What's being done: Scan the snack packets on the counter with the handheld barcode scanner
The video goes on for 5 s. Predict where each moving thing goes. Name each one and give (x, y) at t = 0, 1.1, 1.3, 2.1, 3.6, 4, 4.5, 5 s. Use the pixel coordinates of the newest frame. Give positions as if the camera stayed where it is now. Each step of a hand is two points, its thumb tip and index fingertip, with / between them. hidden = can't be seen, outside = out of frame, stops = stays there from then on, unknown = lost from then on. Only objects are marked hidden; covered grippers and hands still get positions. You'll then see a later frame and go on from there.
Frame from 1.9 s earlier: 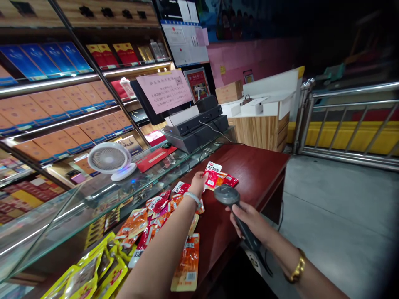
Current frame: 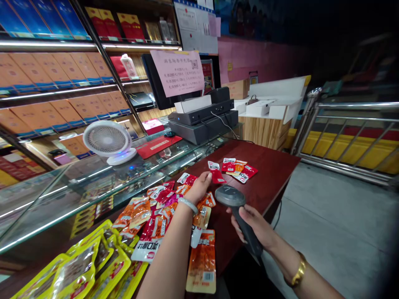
small red snack packet: (216, 174) (222, 178) (222, 178) hidden hidden hidden hidden hidden
orange snack packet: (207, 200) (205, 185) (207, 186) (226, 180) stops
orange snack packet: hidden (198, 207) (198, 207) (201, 202) (218, 165) stops
orange snack packet: hidden hidden hidden hidden (202, 180) (213, 176) (240, 185) (240, 185)
orange snack packet: hidden hidden hidden hidden (207, 214) (207, 214) (211, 209) (202, 195)
left hand: (209, 174)/(211, 174) (200, 188)/(197, 180) (201, 189)/(199, 178) (202, 187)/(199, 187) (200, 171)/(197, 174) (207, 174)/(206, 170) (211, 202)/(208, 199) (204, 183)/(204, 188)

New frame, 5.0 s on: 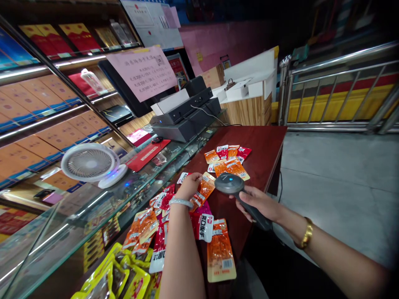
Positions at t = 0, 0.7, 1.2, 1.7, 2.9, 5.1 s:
handheld barcode scanner: (242, 198) (242, 198) (242, 198) (240, 197) (250, 179) (229, 188)
orange snack packet: (203, 189) (205, 175) (205, 175) (205, 175) hidden hidden
red snack packet: (188, 179) (188, 179) (188, 179) (189, 180) (213, 178) hidden
left hand: (203, 178)/(204, 182) (198, 168)/(197, 162) (190, 194)/(182, 181) (192, 181)/(192, 179) (211, 174)/(200, 164) (183, 182)/(186, 177)
right hand: (239, 194)/(234, 199) (239, 195)/(234, 199) (238, 195)/(234, 200) (237, 193)/(234, 200) (247, 172)/(240, 180) (223, 182)/(221, 190)

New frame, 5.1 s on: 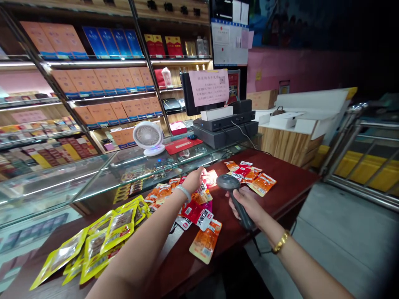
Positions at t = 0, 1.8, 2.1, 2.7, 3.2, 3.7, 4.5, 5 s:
handheld barcode scanner: (236, 198) (248, 210) (251, 209) (237, 214) (231, 207) (237, 204) (242, 210) (250, 208)
red snack packet: (209, 178) (233, 178) (233, 178) hidden hidden hidden hidden hidden
magenta snack packet: hidden (224, 180) (238, 175) stops
orange snack packet: hidden hidden (205, 196) (207, 192) (203, 187) (211, 183) (234, 185) (234, 185)
orange snack packet: hidden hidden hidden hidden hidden hidden (212, 181) (225, 179)
left hand: (202, 177)/(205, 174) (220, 174)/(221, 175) (219, 179)/(220, 175) (202, 196)/(200, 191) (199, 188)/(199, 185) (211, 180)/(212, 178) (213, 178)/(207, 176) (225, 174)/(220, 172)
right hand: (233, 190)/(229, 196) (245, 200)/(240, 206) (248, 201)/(242, 207) (233, 208)/(230, 213) (228, 200)/(224, 206) (235, 196)/(230, 202) (240, 203)/(235, 209) (248, 198)/(242, 204)

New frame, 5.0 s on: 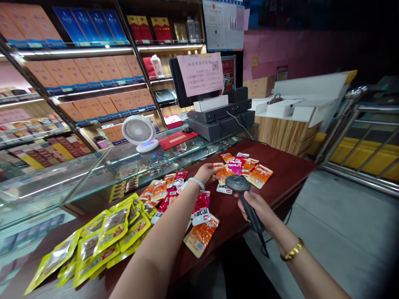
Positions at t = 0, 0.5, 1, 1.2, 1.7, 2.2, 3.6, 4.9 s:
handheld barcode scanner: (246, 201) (239, 212) (229, 219) (226, 215) (243, 209) (239, 221) (243, 253) (248, 229)
red snack packet with white label: (201, 208) (201, 209) (201, 205) (203, 199) (227, 177) (227, 177) hidden hidden
magenta snack packet: hidden hidden hidden hidden (202, 202) (203, 193) (216, 176) (216, 176)
large orange snack packet: (201, 235) (201, 235) (201, 235) (201, 235) (201, 235) (201, 235) (206, 216) (220, 166)
left hand: (220, 168)/(216, 165) (198, 210)/(194, 195) (196, 192)/(197, 194) (199, 188)/(202, 192) (214, 176)/(212, 175) (199, 180)/(196, 181) (196, 211)/(195, 212) (187, 185)/(177, 188)
right hand: (243, 192)/(237, 197) (236, 204)/(231, 210) (225, 214)/(223, 219) (223, 210)/(220, 216) (241, 202)/(235, 206) (235, 215)/(232, 219) (243, 257)/(242, 261) (246, 228)/(245, 237)

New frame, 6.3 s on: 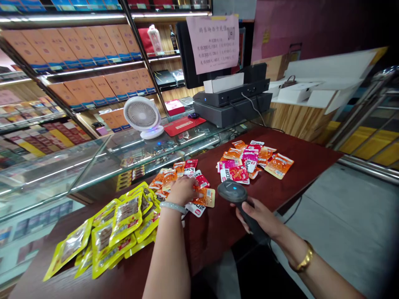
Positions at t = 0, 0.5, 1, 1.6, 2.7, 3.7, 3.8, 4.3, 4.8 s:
handheld barcode scanner: (243, 208) (242, 208) (244, 208) (244, 207) (241, 208) (242, 210) (242, 209) (242, 209) (236, 205)
orange snack packet: (204, 197) (209, 186) (216, 167) (223, 177) (223, 177) hidden hidden hidden hidden
red snack packet with white label: (200, 179) hidden hidden (199, 180) (202, 176) (219, 168) (218, 172) stops
red snack packet with white label: hidden hidden (205, 197) (205, 197) (205, 197) (205, 197) (205, 197) (208, 183) (211, 190)
left hand: (200, 192)/(198, 184) (205, 191)/(200, 182) (211, 175)/(208, 165) (201, 184)/(193, 179) (208, 179)/(195, 180) (212, 182)/(210, 175) (208, 192)/(204, 183) (202, 175)/(201, 179) (205, 173)/(203, 181)

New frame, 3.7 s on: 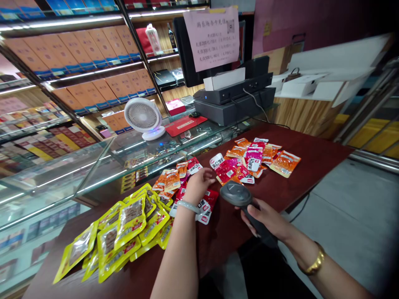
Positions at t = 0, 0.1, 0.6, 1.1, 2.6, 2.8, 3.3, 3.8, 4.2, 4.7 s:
handheld barcode scanner: (247, 212) (248, 211) (248, 211) (241, 206) (262, 199) (261, 199) (260, 201) (248, 192) (250, 203) (249, 225)
red snack packet with white label: (209, 199) (209, 200) (211, 185) (215, 193) (251, 177) stops
small red snack packet: (194, 166) (194, 166) (194, 166) (194, 166) (195, 164) (208, 169) (212, 175) (213, 171) (228, 166) (228, 166)
left hand: (215, 183)/(213, 175) (211, 193)/(207, 184) (205, 176)/(204, 179) (208, 173)/(206, 182) (218, 171)/(202, 162) (222, 179)/(213, 169) (208, 181)/(202, 178) (205, 179)/(202, 177) (218, 182)/(213, 170) (197, 212)/(184, 204)
right hand: (246, 206)/(240, 211) (246, 206)/(240, 211) (248, 207)/(240, 211) (240, 202)/(235, 208) (263, 190)/(249, 195) (263, 191)/(249, 195) (259, 194)/(248, 198) (248, 183)/(240, 189) (248, 197)/(241, 201) (246, 223)/(247, 228)

